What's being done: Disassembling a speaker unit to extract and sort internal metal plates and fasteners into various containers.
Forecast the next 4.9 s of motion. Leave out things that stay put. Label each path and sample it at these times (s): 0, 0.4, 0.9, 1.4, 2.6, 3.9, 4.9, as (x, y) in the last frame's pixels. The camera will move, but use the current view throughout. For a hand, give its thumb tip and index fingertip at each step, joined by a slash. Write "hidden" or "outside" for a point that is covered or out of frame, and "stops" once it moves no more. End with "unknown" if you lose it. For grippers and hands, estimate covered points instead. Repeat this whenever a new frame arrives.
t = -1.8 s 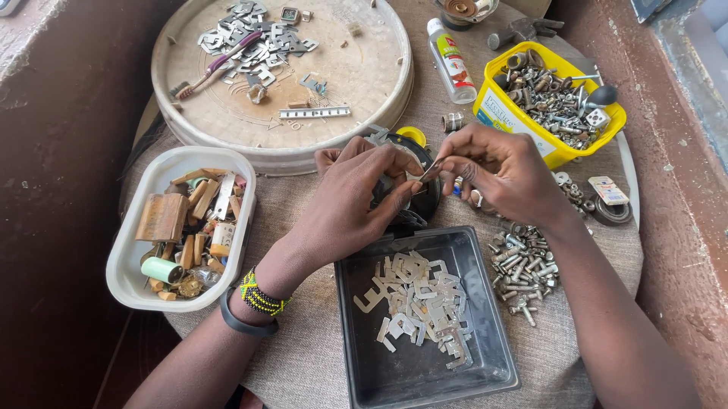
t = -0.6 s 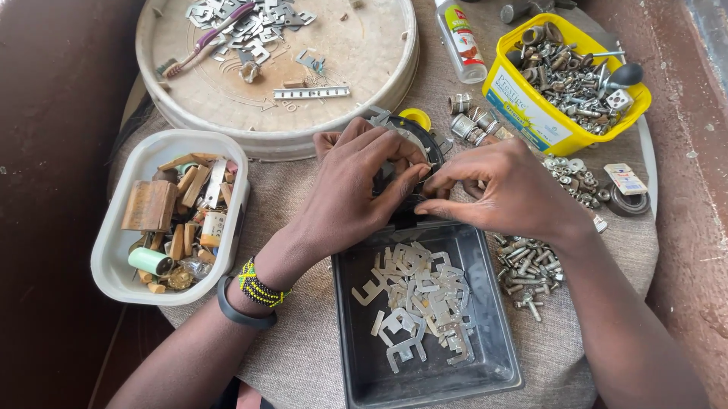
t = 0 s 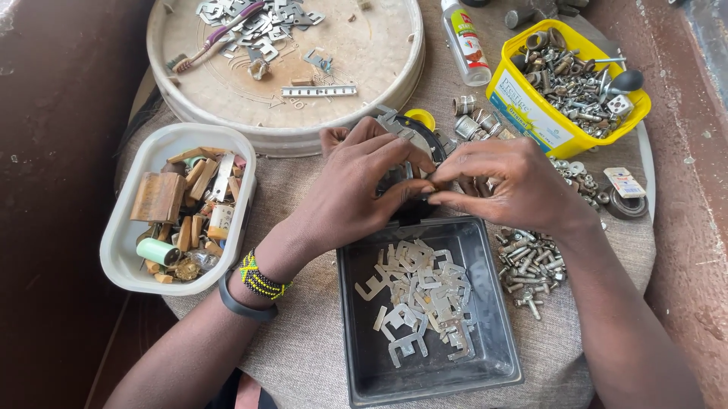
flat grey metal plate: (429, 184) (425, 189) (448, 154) (502, 104) hidden hidden hidden
small tarnished metal plate: hidden hidden hidden hidden (423, 181) (444, 274) hidden
left hand: (433, 186)/(430, 173) (419, 163)/(413, 167) (422, 164)/(415, 169) (420, 164)/(413, 169) (418, 164)/(414, 168) (415, 163)/(409, 165) (412, 148)/(420, 128)
right hand: (431, 202)/(432, 185) (433, 196)/(437, 178) (458, 157)/(466, 149) (495, 113)/(504, 108) (432, 187)/(432, 167) (459, 175)/(458, 172) (461, 167)/(465, 159)

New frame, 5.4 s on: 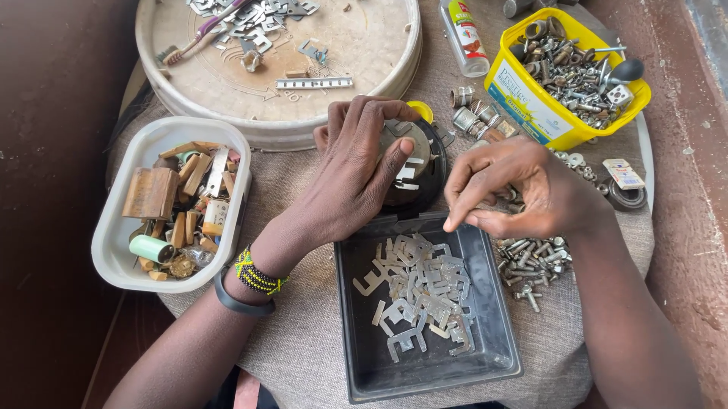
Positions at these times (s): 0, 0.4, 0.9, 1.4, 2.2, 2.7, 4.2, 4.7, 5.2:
shiny E-shaped metal plate: (407, 174) (407, 174) (406, 178) (425, 149) (443, 201) hidden hidden hidden hidden
notched tarnished metal plate: hidden hidden hidden hidden hidden (403, 174) (410, 177) (423, 159) (445, 181)
left hand: (410, 142)/(415, 120) (393, 129)/(416, 119) (322, 90)/(368, 104) (366, 105)/(382, 143) (371, 112)/(388, 147) (372, 113)/(389, 151) (387, 132)/(387, 158) stops
right hand: (464, 219)/(447, 227) (434, 166)/(429, 147) (415, 177)/(407, 163) (433, 150)/(437, 144) (456, 177)/(448, 190) (417, 173)/(408, 164) (412, 162)/(410, 170) (440, 142)/(431, 149) (443, 161)/(434, 157)

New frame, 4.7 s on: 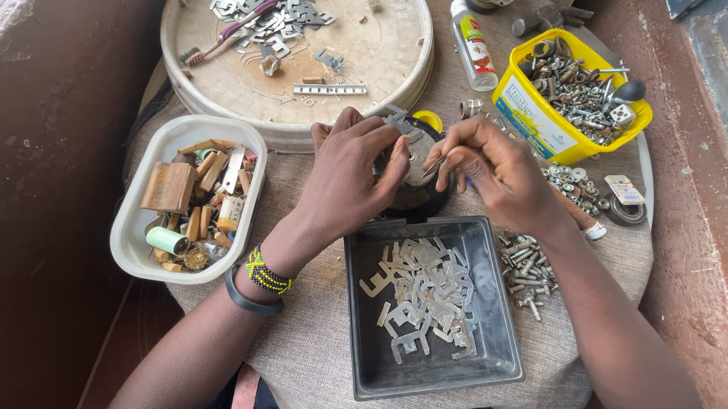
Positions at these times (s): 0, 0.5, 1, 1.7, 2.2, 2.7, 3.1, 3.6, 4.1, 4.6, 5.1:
notched tarnished metal plate: (435, 166) (456, 188) hidden hidden hidden hidden hidden hidden hidden hidden hidden
thin notched metal plate: hidden hidden hidden (406, 176) (404, 188) (419, 188) (459, 221) hidden hidden hidden hidden
small notched silver plate: hidden hidden hidden hidden hidden hidden hidden hidden (406, 133) (405, 129) (392, 126)
left hand: (402, 140)/(400, 164) (404, 141)/(402, 161) (397, 134)/(400, 161) (399, 131)/(398, 156) (397, 130)/(398, 152) (397, 131)/(398, 152) (400, 135)/(389, 158) (392, 121)/(397, 150) (373, 122)/(384, 113) (377, 140)/(391, 118) (375, 140)/(388, 117)
right hand: (452, 150)/(442, 156) (454, 168)/(445, 164) (452, 194)/(439, 195) (414, 186)/(409, 181) (421, 194)/(421, 192) (438, 185)/(433, 184) (460, 208)/(445, 198) (445, 193)/(432, 186) (419, 146)/(421, 119) (412, 137)/(412, 112) (396, 142)/(395, 105)

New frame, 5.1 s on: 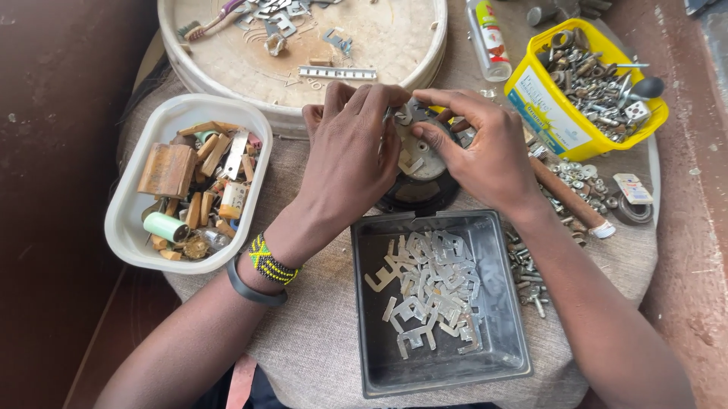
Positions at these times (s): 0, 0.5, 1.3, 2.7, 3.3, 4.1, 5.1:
small notched silver plate: (407, 115) (429, 110) hidden hidden hidden hidden hidden
small silver metal plate: hidden hidden hidden (419, 117) (413, 120) (387, 242) hidden
left hand: (390, 128)/(405, 105) (389, 136)/(404, 106) (383, 136)/(407, 105) (365, 152)/(396, 105) (364, 153)/(403, 117) (367, 144)/(400, 120) (354, 152)/(391, 116)
right hand: (411, 131)/(412, 92) (417, 123)/(434, 97) (408, 264)/(386, 200) (440, 108)/(425, 82) (441, 113)/(424, 112) (406, 238)/(399, 230) (402, 186)/(409, 151)

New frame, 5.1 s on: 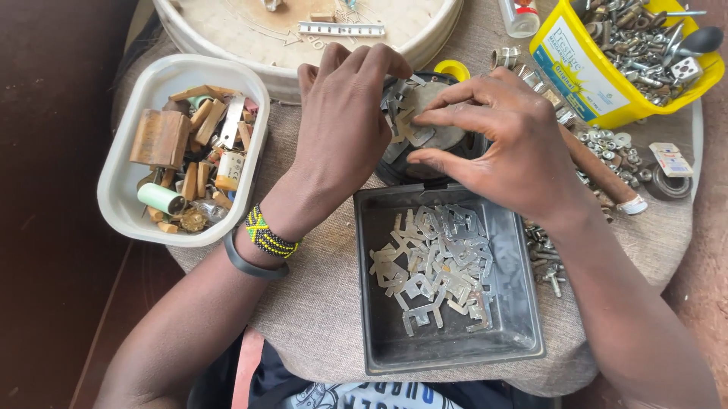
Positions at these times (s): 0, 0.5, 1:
left hand: (358, 118)/(398, 76) (362, 99)/(361, 110) (370, 92)/(359, 111)

